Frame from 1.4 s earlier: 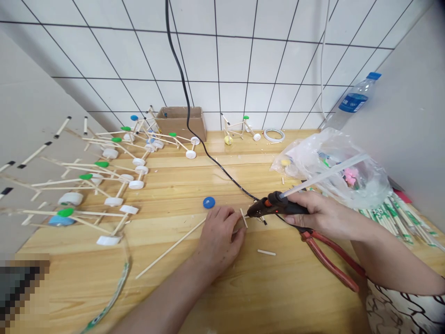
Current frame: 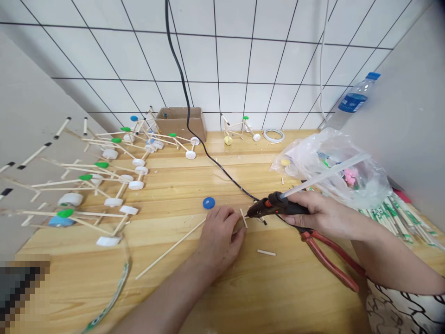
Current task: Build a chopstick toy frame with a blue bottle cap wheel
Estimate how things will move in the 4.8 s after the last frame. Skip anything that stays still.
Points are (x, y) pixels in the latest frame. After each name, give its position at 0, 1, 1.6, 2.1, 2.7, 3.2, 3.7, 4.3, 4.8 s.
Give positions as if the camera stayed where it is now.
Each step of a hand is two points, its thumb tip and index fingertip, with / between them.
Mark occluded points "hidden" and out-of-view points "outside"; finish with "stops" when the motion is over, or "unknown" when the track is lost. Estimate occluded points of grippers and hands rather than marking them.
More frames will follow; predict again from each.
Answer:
black hot glue gun: (275, 205) (285, 173) (272, 128) (243, 144) (238, 152) (239, 153) stops
left hand: (240, 227)/(244, 220) (235, 226)/(241, 224) (235, 227)/(239, 223) (231, 224)/(236, 221) (230, 224)/(236, 222) (230, 224)/(236, 222) (226, 220)/(232, 216) (226, 220)/(227, 221) (219, 238)/(226, 234)
right hand: (285, 219)/(276, 213) (297, 193)/(288, 191) (269, 145)/(275, 146) (242, 152)/(249, 156) (240, 158)/(240, 161) (242, 156)/(245, 156) (267, 194)/(262, 193) (270, 255)/(271, 256) (274, 257)/(275, 258)

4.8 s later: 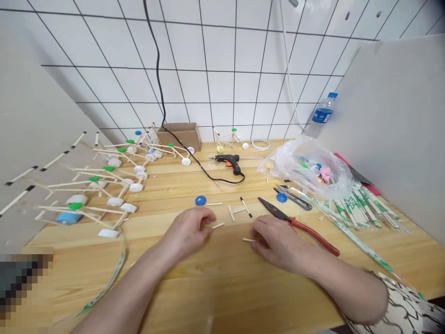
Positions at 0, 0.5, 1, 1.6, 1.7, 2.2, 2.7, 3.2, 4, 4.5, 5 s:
blue bottle cap: (282, 197) (282, 197) (282, 197) (282, 197) (282, 197) (281, 198) (282, 197) (263, 206) (247, 219) (242, 223) (248, 227)
short chopstick piece: (249, 240) (249, 240) (244, 239) (237, 237) (238, 237) (241, 243) (242, 243) (239, 231) (237, 225) stops
left hand: (208, 229)/(215, 226) (210, 219)/(215, 224) (244, 249)/(251, 251) (235, 236)/(240, 242) (235, 235)/(239, 241) (238, 242)/(241, 246) (239, 242)/(241, 248) (234, 232)/(240, 237) (234, 227)/(237, 232) stops
right hand: (257, 243)/(258, 244) (262, 230)/(258, 236) (254, 248)/(252, 251) (292, 186)/(293, 193) (295, 181)/(296, 186) (282, 199)/(278, 192) (283, 202)/(281, 200) (271, 204)/(261, 204) (250, 212)/(243, 220) (244, 226)/(241, 219) (248, 234)/(241, 219)

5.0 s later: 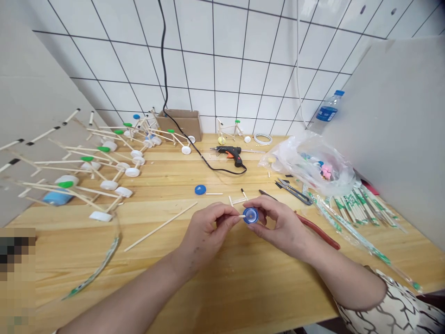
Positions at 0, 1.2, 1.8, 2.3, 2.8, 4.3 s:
blue bottle cap: (250, 216) hidden hidden (237, 218) (240, 216) (247, 219)
short chopstick piece: (241, 216) (256, 244) (251, 230) (246, 221) (249, 218) (242, 221)
left hand: (237, 216)/(240, 220) (254, 242)/(260, 249) (251, 230)/(254, 236) (242, 219)/(244, 213) (240, 215)/(247, 205) (247, 229)/(247, 213)
right hand: (250, 223)/(243, 208) (255, 244)/(234, 228) (252, 233)/(241, 227) (258, 226)/(253, 232) (260, 222)/(256, 228) (250, 220)/(257, 235)

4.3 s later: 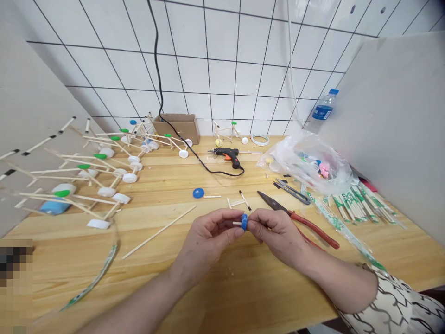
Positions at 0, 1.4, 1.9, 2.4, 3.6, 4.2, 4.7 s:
black hot glue gun: (229, 154) (229, 154) (229, 154) (229, 152) (275, 147) (277, 182) (282, 155)
blue bottle cap: (245, 222) (246, 243) stops
blue bottle cap: (198, 193) (199, 194) (197, 184) (204, 192) (183, 179) (189, 179) (189, 179)
short chopstick piece: (239, 224) (241, 246) (246, 241) stops
left hand: (245, 232)/(245, 215) (202, 196)/(201, 192) (206, 186)/(200, 179) (212, 198)/(210, 185) (183, 175)/(198, 173) (189, 180)/(199, 172) (191, 181)/(199, 173)
right hand: (247, 223)/(255, 237) (253, 241)/(253, 253) (266, 230)/(267, 240) (227, 153)/(228, 149) (263, 164)/(269, 169) (263, 196)/(262, 193) (267, 171)/(268, 172)

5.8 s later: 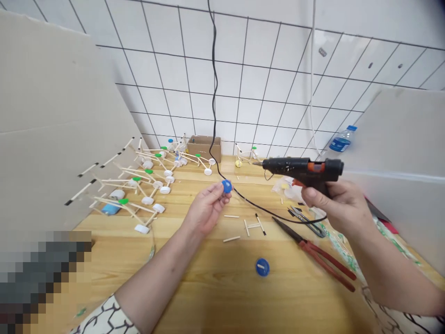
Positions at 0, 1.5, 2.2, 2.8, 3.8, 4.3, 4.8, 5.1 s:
black hot glue gun: (306, 173) (268, 166) (252, 145) (221, 150) (224, 156) (238, 161) (256, 158) (271, 156)
blue bottle cap: (226, 186) (221, 172) (243, 180) (235, 173) (238, 176) (248, 188) (252, 193) (240, 177)
red-handled pliers: (310, 250) (310, 250) (310, 250) (310, 250) (308, 228) (315, 230) stops
left hand: (226, 186)/(228, 185) (222, 171)/(225, 170) (243, 181)/(251, 174) (237, 173)/(241, 166) (241, 178)/(241, 172) (256, 194)/(254, 186) (257, 198)/(263, 189) (243, 183)/(245, 174)
right hand: (301, 195)/(297, 190) (269, 182)/(265, 186) (251, 166)/(254, 153) (238, 182)/(232, 153) (301, 230)/(300, 230) (247, 191)/(243, 171) (250, 187)/(250, 173) (259, 171)/(263, 169)

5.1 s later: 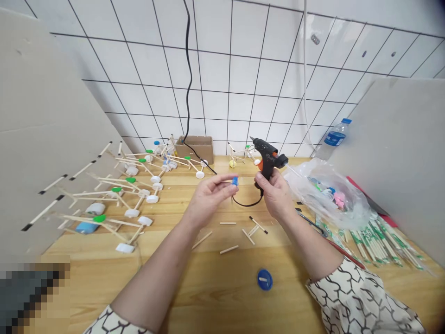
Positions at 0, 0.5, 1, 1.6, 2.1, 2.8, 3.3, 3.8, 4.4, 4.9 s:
black hot glue gun: (268, 156) (250, 173) (245, 177) (246, 176) (246, 177) (246, 177) (256, 169) (251, 172) (245, 177) (245, 178)
blue bottle cap: (235, 182) (206, 172) (207, 172) (208, 173) (209, 173) (209, 174) (202, 172) (205, 168) (210, 168) (213, 171)
left hand: (239, 189)/(240, 178) (204, 165)/(211, 169) (205, 166)/(212, 169) (208, 169)/(212, 169) (209, 170)/(212, 170) (211, 170)/(213, 171) (198, 168)/(202, 166) (202, 171)/(203, 166) (205, 170)/(206, 167) (209, 171)/(211, 168)
right hand: (256, 173)/(260, 171) (251, 183)/(247, 184) (249, 187)/(246, 188) (249, 187)/(248, 192) (249, 189)/(242, 183) (249, 189)/(241, 186) (258, 182)/(254, 180) (253, 184)/(248, 180) (249, 189)/(243, 182) (249, 189)/(245, 184)

